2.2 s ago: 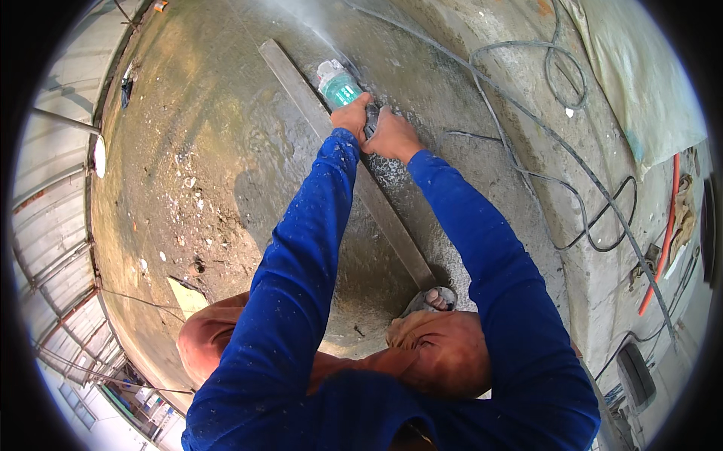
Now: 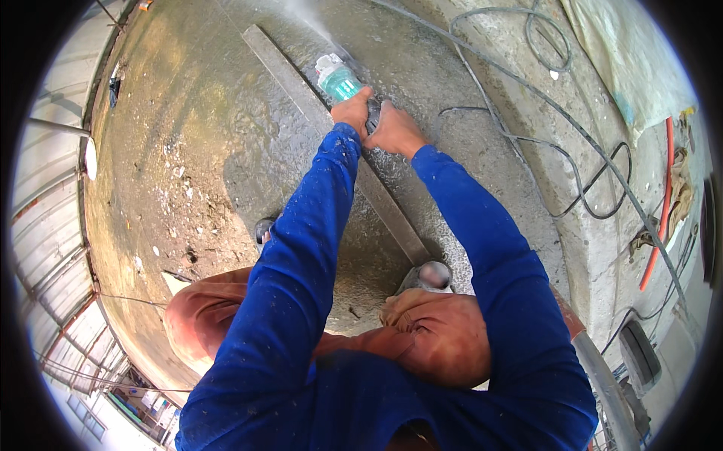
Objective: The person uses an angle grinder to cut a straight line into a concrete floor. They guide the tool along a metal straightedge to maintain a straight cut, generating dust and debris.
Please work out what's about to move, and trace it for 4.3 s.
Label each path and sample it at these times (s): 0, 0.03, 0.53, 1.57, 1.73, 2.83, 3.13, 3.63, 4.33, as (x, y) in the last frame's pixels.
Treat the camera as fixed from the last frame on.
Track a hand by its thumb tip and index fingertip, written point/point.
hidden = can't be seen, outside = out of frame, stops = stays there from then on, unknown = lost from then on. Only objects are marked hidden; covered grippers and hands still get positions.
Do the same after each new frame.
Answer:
teal and black angle grinder: (346, 89) (347, 90) (351, 92) (356, 101) (359, 99) (365, 106) (366, 105) (351, 89) (333, 69)
left hand: (367, 91)/(359, 101) (369, 93)/(361, 102) (375, 95)/(365, 106) (383, 104)/(373, 114) (385, 102)/(374, 113) (391, 108)/(380, 120) (388, 109)/(378, 118) (376, 90)/(365, 103) (356, 73)/(347, 85)
right hand: (371, 145)/(390, 107) (372, 146)/(392, 108) (375, 148)/(394, 115) (384, 157)/(402, 124) (385, 156)/(402, 124) (390, 164)/(407, 132) (390, 162)/(407, 129) (376, 145)/(393, 114) (357, 122)/(374, 93)

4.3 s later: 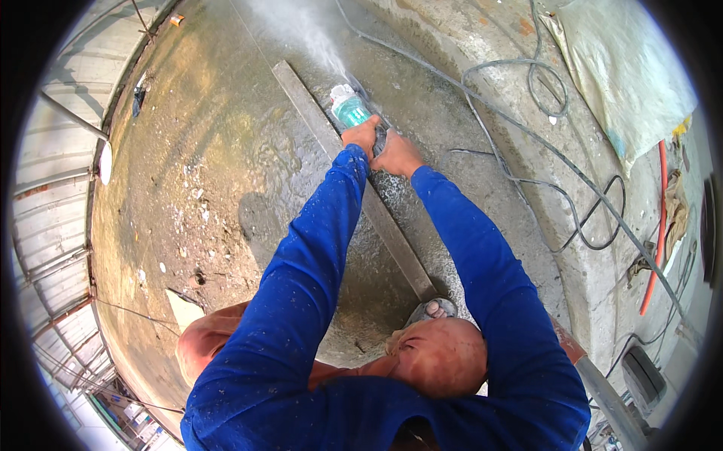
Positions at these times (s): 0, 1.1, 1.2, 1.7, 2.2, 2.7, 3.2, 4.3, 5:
teal and black angle grinder: (355, 115) (331, 165) (334, 179) (354, 189) (387, 196) (388, 202) (416, 233) (386, 161) (385, 160)
black power cord: (474, 152) (474, 152) (474, 152) (511, 224) (511, 250) (519, 238) (503, 286) (543, 276) (543, 276)
left hand: (375, 120)/(365, 131) (353, 163)/(349, 163) (352, 177)/(349, 177) (374, 185)/(378, 185) (405, 189)/(411, 187) (410, 200)/(413, 200) (433, 235)/(427, 231) (405, 161)/(399, 165) (405, 161)/(398, 165)
right hand: (374, 167)/(391, 140) (375, 222)/(385, 173) (385, 247)/(393, 184) (466, 252)/(464, 241) (509, 263)/(507, 256) (505, 269)/(502, 259) (489, 308)/(484, 272) (404, 213)/(420, 183) (403, 213)/(420, 185)

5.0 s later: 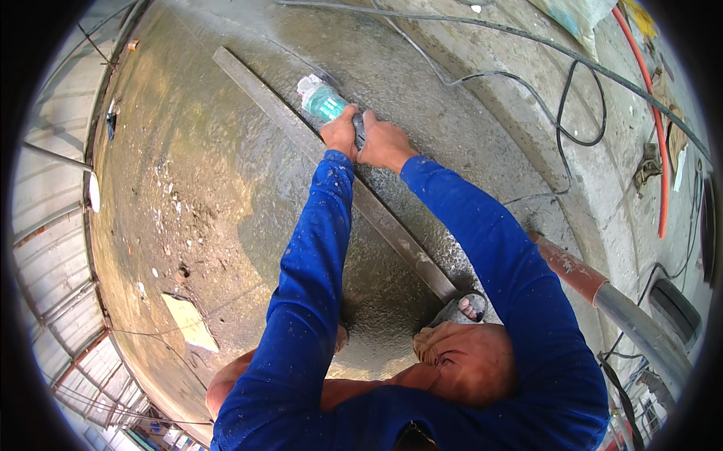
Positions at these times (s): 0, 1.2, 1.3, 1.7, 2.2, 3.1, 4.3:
teal and black angle grinder: (331, 108) (331, 110) (332, 107) (329, 107) (335, 111) (338, 111) (347, 118)
left hand: (353, 105)/(349, 113) (352, 106)/(348, 115) (353, 105)/(349, 114) (352, 105)/(346, 117) (356, 108)/(349, 118) (360, 111)/(354, 126) (371, 117)/(362, 131)
right hand: (360, 155)/(371, 124) (361, 158)/(371, 123) (361, 158)/(372, 122) (361, 158)/(370, 122) (367, 161)/(375, 126) (370, 164)/(380, 128) (383, 170)/(391, 135)

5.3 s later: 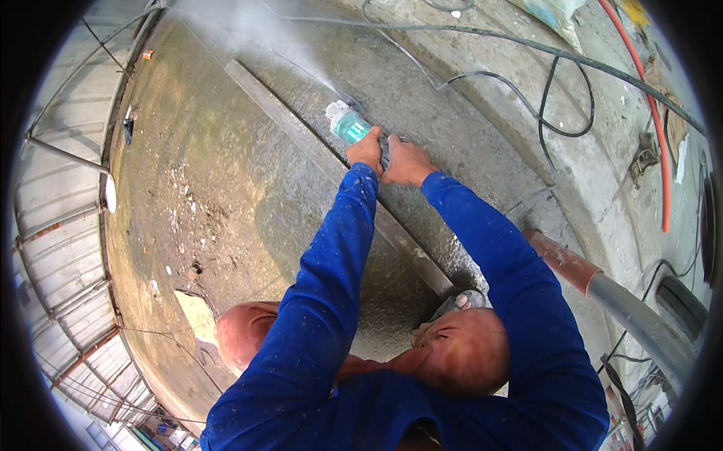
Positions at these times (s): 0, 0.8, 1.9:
teal and black angle grinder: (355, 131) (359, 134) (367, 141)
left hand: (378, 130)/(371, 143) (382, 135)/(374, 147) (390, 142)/(381, 155)
right hand: (390, 180)/(397, 147) (392, 185)/(401, 151) (401, 194)/(408, 160)

